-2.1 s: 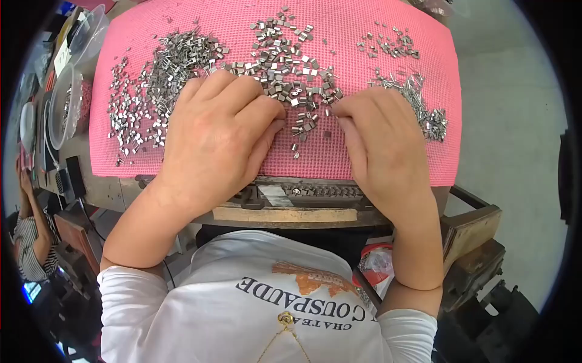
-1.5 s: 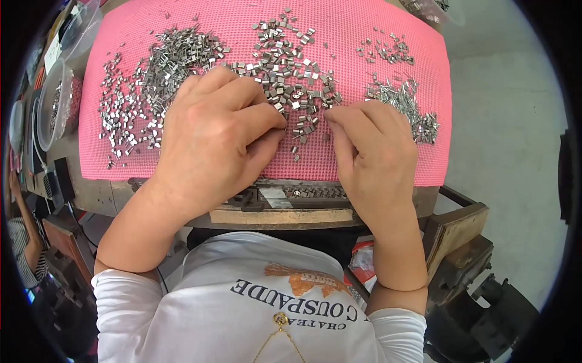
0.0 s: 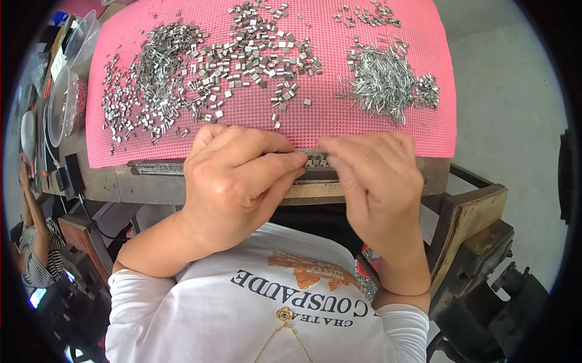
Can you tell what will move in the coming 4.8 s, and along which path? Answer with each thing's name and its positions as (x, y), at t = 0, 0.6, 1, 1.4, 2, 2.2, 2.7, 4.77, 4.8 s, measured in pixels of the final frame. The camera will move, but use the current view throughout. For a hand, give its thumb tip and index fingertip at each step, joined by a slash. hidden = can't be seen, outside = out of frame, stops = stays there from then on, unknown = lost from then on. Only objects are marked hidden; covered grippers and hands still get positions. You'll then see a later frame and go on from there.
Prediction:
left hand: (283, 172)/(296, 157) (272, 129)/(275, 102) (282, 106)/(277, 101) (274, 130)/(277, 123) (274, 135)/(277, 128) (288, 159)/(299, 149) (308, 170)/(322, 159) (287, 173)/(302, 155) (287, 172)/(302, 154)
right hand: (334, 166)/(328, 147) (322, 82)/(330, 82) (326, 78)/(329, 72) (327, 80)/(326, 71) (311, 75)/(315, 67) (349, 130)/(350, 123) (339, 176)/(342, 153) (348, 193)/(357, 166) (349, 193)/(359, 168)

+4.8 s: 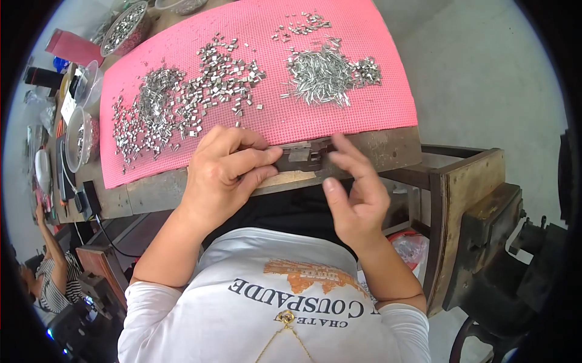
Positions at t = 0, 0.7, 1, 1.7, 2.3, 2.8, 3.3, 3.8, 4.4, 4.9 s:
long dark metal assembly jig: (276, 161) (277, 160) (270, 162) (263, 163) stops
left hand: (268, 172)/(275, 152) (271, 172)/(281, 158) (273, 172)/(280, 146) (247, 61)/(251, 49) (246, 77)/(249, 68) (247, 71)/(245, 62) (250, 97)/(259, 91) (213, 148)/(224, 137) (237, 148)/(237, 142) (269, 168)/(271, 161)
right hand: (327, 182)/(329, 155) (329, 187)/(324, 166) (384, 97)/(383, 89) (396, 92)/(396, 83) (400, 114)/(400, 105) (395, 125)/(393, 119) (362, 144)/(357, 137) (318, 157)/(313, 153) (318, 160)/(314, 151) (314, 167)/(309, 151)

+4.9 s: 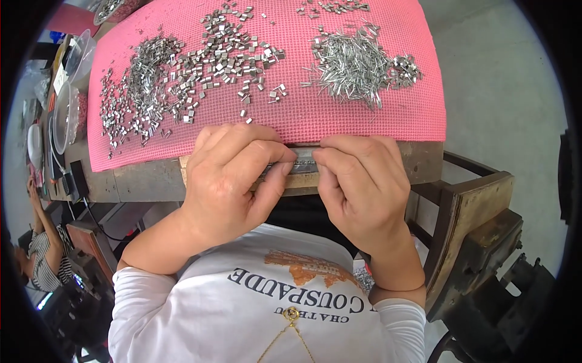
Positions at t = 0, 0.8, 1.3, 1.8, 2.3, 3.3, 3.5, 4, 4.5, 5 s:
left hand: (275, 165)/(278, 159) (266, 99)/(277, 85) (259, 106)/(254, 99) (243, 130)/(249, 122) (288, 160)/(293, 153) (290, 161)/(299, 153) (302, 167)/(316, 152) (184, 132)/(180, 125) (184, 145)/(184, 138) (235, 161)/(233, 154)
right hand: (325, 170)/(324, 155) (307, 115)/(298, 102) (289, 93)/(292, 88) (329, 164)/(329, 158) (322, 173)/(324, 164) (337, 166)/(337, 153) (348, 164)/(346, 152) (237, 143)/(216, 134) (203, 127)/(193, 123) (289, 165)/(289, 156)

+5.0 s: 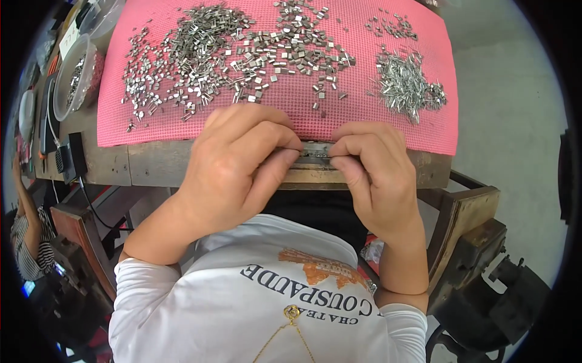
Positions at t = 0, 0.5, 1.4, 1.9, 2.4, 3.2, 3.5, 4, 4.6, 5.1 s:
left hand: (284, 152)/(287, 145) (290, 159)/(299, 150) (231, 137)/(232, 115) (192, 126)/(196, 116) (191, 118)/(188, 114) (212, 119)/(206, 114) (214, 124)/(219, 113) (305, 160)/(311, 151) (315, 166)/(325, 142) (204, 108)/(196, 98)
right hand: (334, 162)/(340, 153) (325, 159)/(328, 151) (338, 155)/(336, 137) (226, 108)/(218, 100) (321, 131)/(322, 125) (341, 160)/(343, 156) (335, 161)/(336, 156) (348, 165)/(346, 149) (364, 156)/(360, 136) (245, 116)/(233, 106)

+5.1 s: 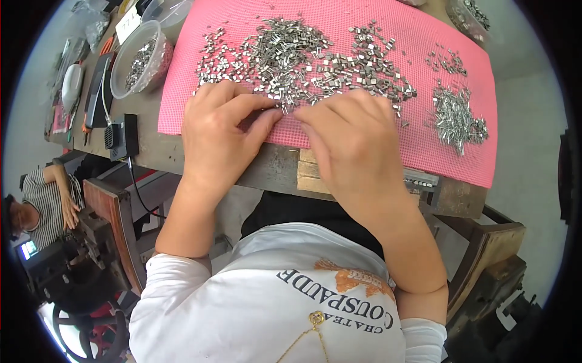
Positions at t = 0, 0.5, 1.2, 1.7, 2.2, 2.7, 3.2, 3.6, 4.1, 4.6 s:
left hand: (270, 115)/(264, 105) (255, 126)/(256, 116) (347, 173)/(356, 167) (366, 176)/(374, 172) (365, 178)/(375, 172) (357, 174)/(378, 162) (255, 114)/(273, 102) (266, 116)/(271, 108) (268, 140)/(270, 131) (330, 153)/(340, 147)
right hand: (312, 129)/(303, 119) (280, 111)/(286, 110) (417, 182)/(423, 172) (408, 185)/(410, 175) (395, 181)/(401, 175) (390, 191)/(398, 183) (432, 168)/(436, 154) (430, 147)/(432, 142) (421, 130)/(425, 125) (404, 187)/(413, 183)

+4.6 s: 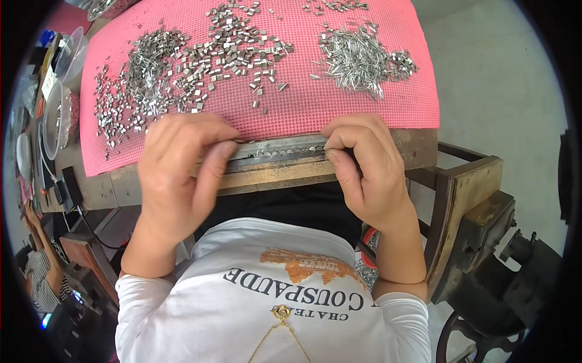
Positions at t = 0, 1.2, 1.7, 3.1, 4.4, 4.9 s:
left hand: (224, 145)/(227, 136) (277, 156)/(284, 145) (285, 155)/(290, 146) (264, 69)/(283, 59) (270, 70)/(271, 60) (249, 132)/(246, 127)
right hand: (327, 154)/(332, 147) (321, 155)/(328, 145) (323, 155)/(324, 143) (335, 103)/(336, 92) (317, 77)/(320, 75) (346, 91)/(349, 87)

